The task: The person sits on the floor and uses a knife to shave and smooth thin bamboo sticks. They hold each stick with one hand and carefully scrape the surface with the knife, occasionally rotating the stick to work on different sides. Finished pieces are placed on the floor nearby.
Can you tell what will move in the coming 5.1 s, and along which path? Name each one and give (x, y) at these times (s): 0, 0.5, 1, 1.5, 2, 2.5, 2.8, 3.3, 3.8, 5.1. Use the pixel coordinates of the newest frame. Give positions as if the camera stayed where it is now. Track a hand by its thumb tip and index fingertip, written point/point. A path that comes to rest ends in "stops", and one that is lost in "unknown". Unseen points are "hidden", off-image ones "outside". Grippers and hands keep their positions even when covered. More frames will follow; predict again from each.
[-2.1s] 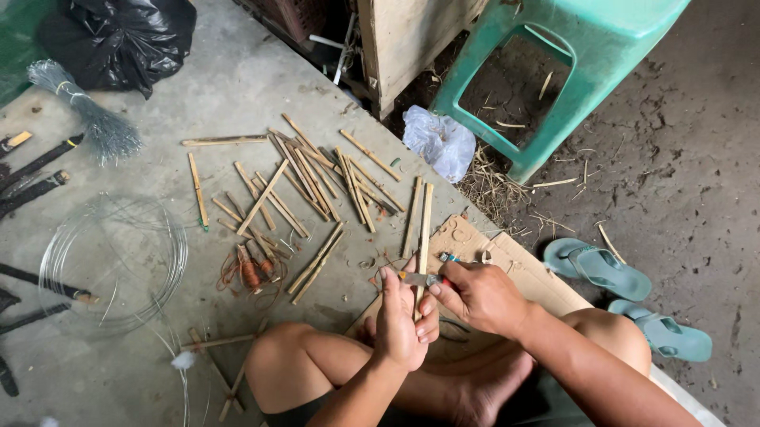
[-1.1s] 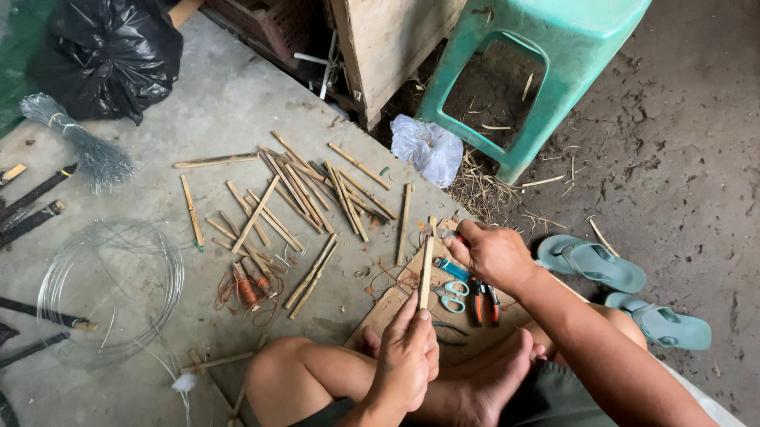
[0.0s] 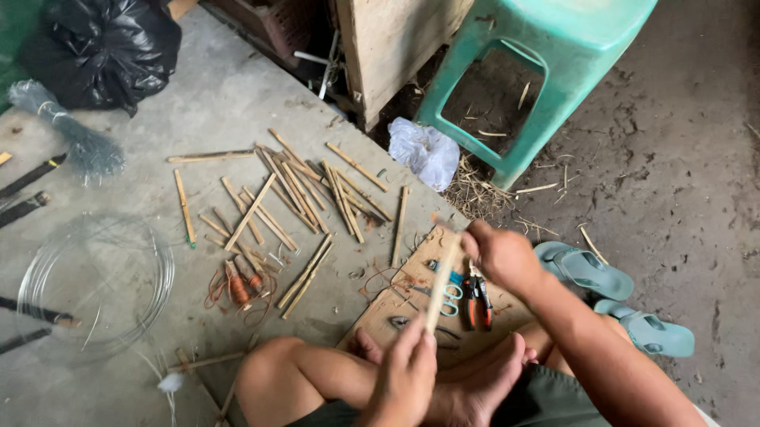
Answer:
thin bamboo stick: (442, 285) (446, 277) (454, 273) (425, 259) (465, 299) (436, 291) (433, 294) (433, 263) (409, 249) (435, 274)
red-handled knife: (470, 237) (488, 225) (499, 220) (441, 290) (516, 223) (477, 225) (469, 223) (466, 223) (425, 290) (490, 212)
left hand: (430, 339)/(431, 315) (435, 330)/(437, 305) (434, 326)/(446, 303) (417, 304)/(425, 297) (433, 340)/(436, 314) (434, 323)/(441, 314) (431, 319)/(435, 316) (423, 310)/(430, 303) (399, 295)/(407, 277) (400, 324)/(414, 301)
right hand: (462, 239)/(476, 241) (464, 238)/(465, 237) (475, 218)/(476, 227) (433, 299)/(448, 289) (499, 208)/(500, 221) (453, 232)/(448, 225) (442, 233)/(439, 231) (440, 229)/(436, 229) (422, 296)/(437, 290) (479, 206)/(487, 222)

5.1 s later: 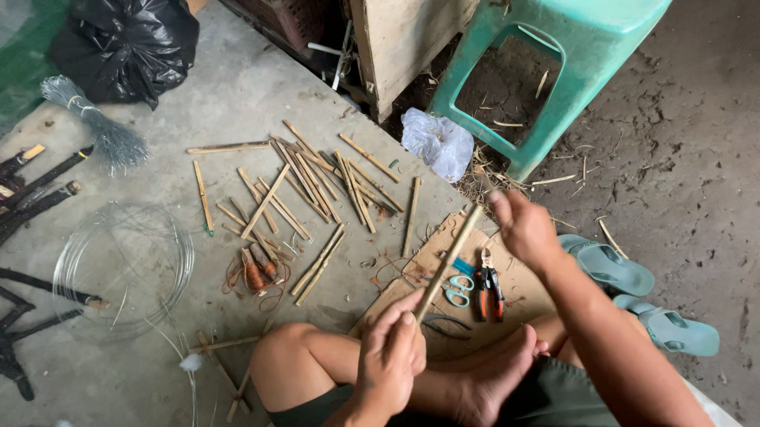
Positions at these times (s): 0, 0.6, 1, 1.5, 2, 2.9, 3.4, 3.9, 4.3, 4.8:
thin bamboo stick: (446, 266) (430, 248) (430, 244) (453, 272) (438, 254) (457, 273) (429, 263) (450, 278) (449, 274) (427, 260)
red-handled knife: (505, 204) (455, 262) (463, 257) (516, 208) (470, 237) (506, 202) (450, 286) (520, 206) (487, 227) (449, 285)
left hand: (410, 314)/(425, 292) (411, 298)/(421, 288) (406, 292)/(420, 279) (418, 314)/(424, 324) (436, 304)/(446, 281) (444, 327)/(450, 298) (424, 308)/(431, 292) (442, 337)/(448, 310) (439, 318)/(446, 288) (424, 302)/(431, 286)
right hand: (493, 198)/(502, 215) (448, 262)/(464, 259) (457, 262)/(468, 262) (496, 203)/(504, 215) (450, 240)/(454, 239) (489, 204)/(501, 206) (441, 294)/(460, 285) (503, 199)/(504, 215) (467, 230)/(461, 230) (438, 291)/(459, 285)

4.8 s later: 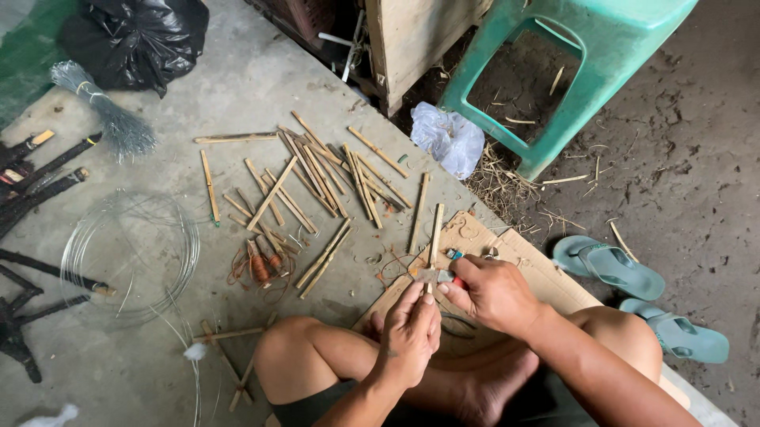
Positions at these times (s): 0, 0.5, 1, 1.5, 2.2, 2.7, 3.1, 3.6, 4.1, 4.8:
thin bamboo stick: (433, 254) (462, 276) (416, 212) (433, 215) (436, 236) (445, 256) (454, 255) (458, 278) (443, 251) (440, 254)
red-handled knife: (455, 280) (519, 224) (463, 269) (450, 260) (461, 246) (478, 221) (521, 202) (492, 209) (483, 223) (463, 254)
left hand: (429, 297)/(436, 281) (436, 309)/(450, 287) (434, 249)/(442, 237) (411, 257)/(422, 239) (418, 271)/(431, 249) (422, 292)/(436, 272) (419, 300)/(440, 284) (438, 307)/(463, 303) (428, 291)/(443, 271) (429, 297)/(440, 271)
right hand: (444, 286)/(465, 281) (503, 228)/(490, 227) (456, 250)/(447, 264) (444, 269)/(457, 264) (448, 251)/(467, 247) (467, 232)/(477, 229) (513, 197)/(499, 208) (468, 214)/(473, 229) (464, 221)/(468, 218) (457, 257)/(473, 252)

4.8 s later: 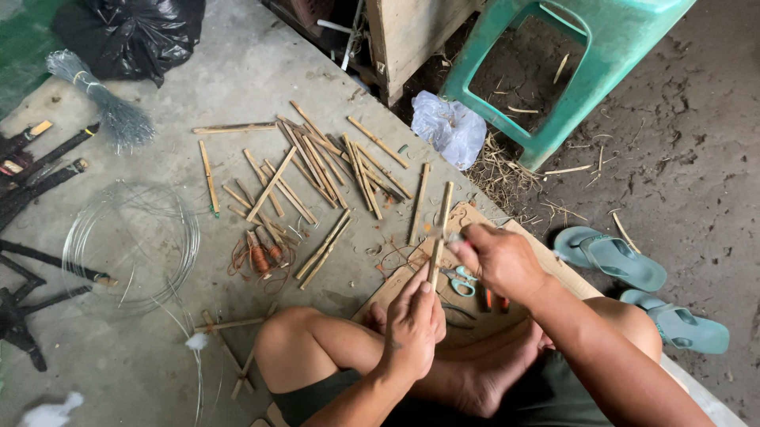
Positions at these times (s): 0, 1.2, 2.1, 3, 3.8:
thin bamboo stick: (439, 242) (446, 252) (464, 256) (442, 246) (436, 232)
red-handled knife: (463, 242) (481, 220) (514, 192) (474, 230) (453, 274)
left hand: (428, 285)/(439, 259) (427, 289)/(443, 276) (424, 304)/(448, 285) (430, 297)/(440, 276) (430, 282)/(438, 282)
right hand: (457, 245)/(473, 240) (468, 228)/(482, 229) (498, 189)/(509, 201) (462, 234)/(480, 233) (442, 283)/(460, 277)

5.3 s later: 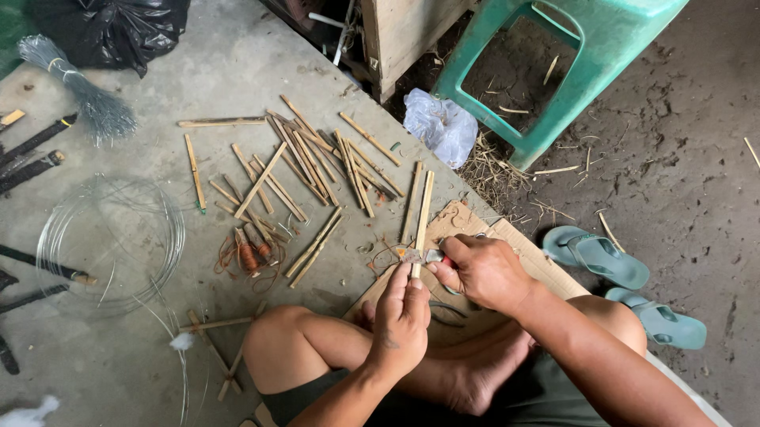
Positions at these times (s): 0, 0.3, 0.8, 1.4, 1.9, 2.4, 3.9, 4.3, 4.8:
thin bamboo stick: (422, 229) (422, 232) (462, 263) (417, 226) (457, 260) (409, 225) (435, 225) (428, 229) (442, 247)
red-handled knife: (445, 259) (449, 244) (486, 189) (440, 259) (500, 188) (509, 224) (458, 240) (452, 241) (511, 182)
left hand: (420, 281)/(428, 263) (419, 287)/(423, 258) (435, 319)/(430, 288) (410, 280)/(417, 263) (431, 315)/(432, 283) (345, 251)/(384, 232) (429, 281)/(436, 258) (425, 281)/(432, 252) (438, 307)/(447, 287)
right hand: (433, 266)/(453, 257) (437, 252)/(458, 246) (473, 191)/(486, 192) (435, 266)/(448, 260) (484, 184)/(495, 191) (480, 228)/(476, 237) (448, 248)/(463, 240) (443, 248)/(459, 239) (500, 177)/(509, 183)

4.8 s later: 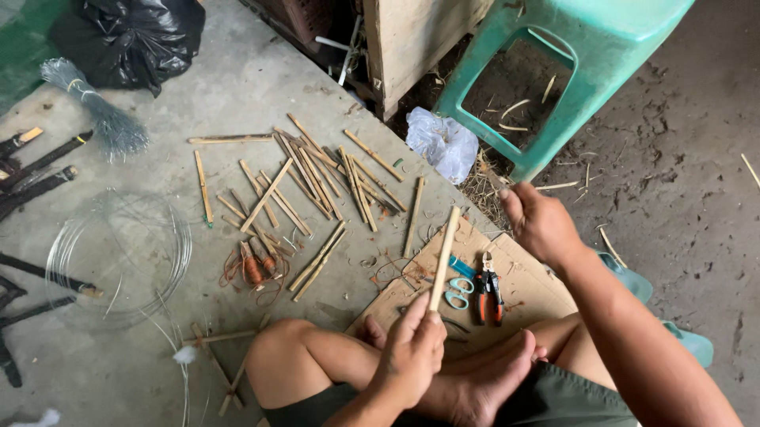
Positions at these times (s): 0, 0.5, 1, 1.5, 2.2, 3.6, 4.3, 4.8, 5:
thin bamboo stick: (444, 261) (436, 254) (437, 249) (432, 243) (454, 268) (439, 249) (437, 253) (439, 257) (451, 269)
red-handled knife: (511, 198) (464, 255) (505, 211) (452, 282) (500, 207) (473, 253) (459, 263) (466, 246) (495, 206)
left hand: (441, 321)/(449, 300) (431, 304)/(433, 275) (424, 302)/(436, 280) (426, 291)/(434, 285) (443, 327)/(447, 295) (436, 299)/(439, 276) (438, 304)/(444, 278) (433, 308)/(440, 283) (439, 320)/(445, 298)
right hand: (501, 193)/(509, 199) (453, 257)/(469, 255) (495, 207)/(507, 215) (444, 290)/(454, 276) (490, 206)/(503, 211) (466, 258)/(479, 259) (448, 267)/(468, 262) (454, 252)/(474, 248) (481, 209)/(497, 210)

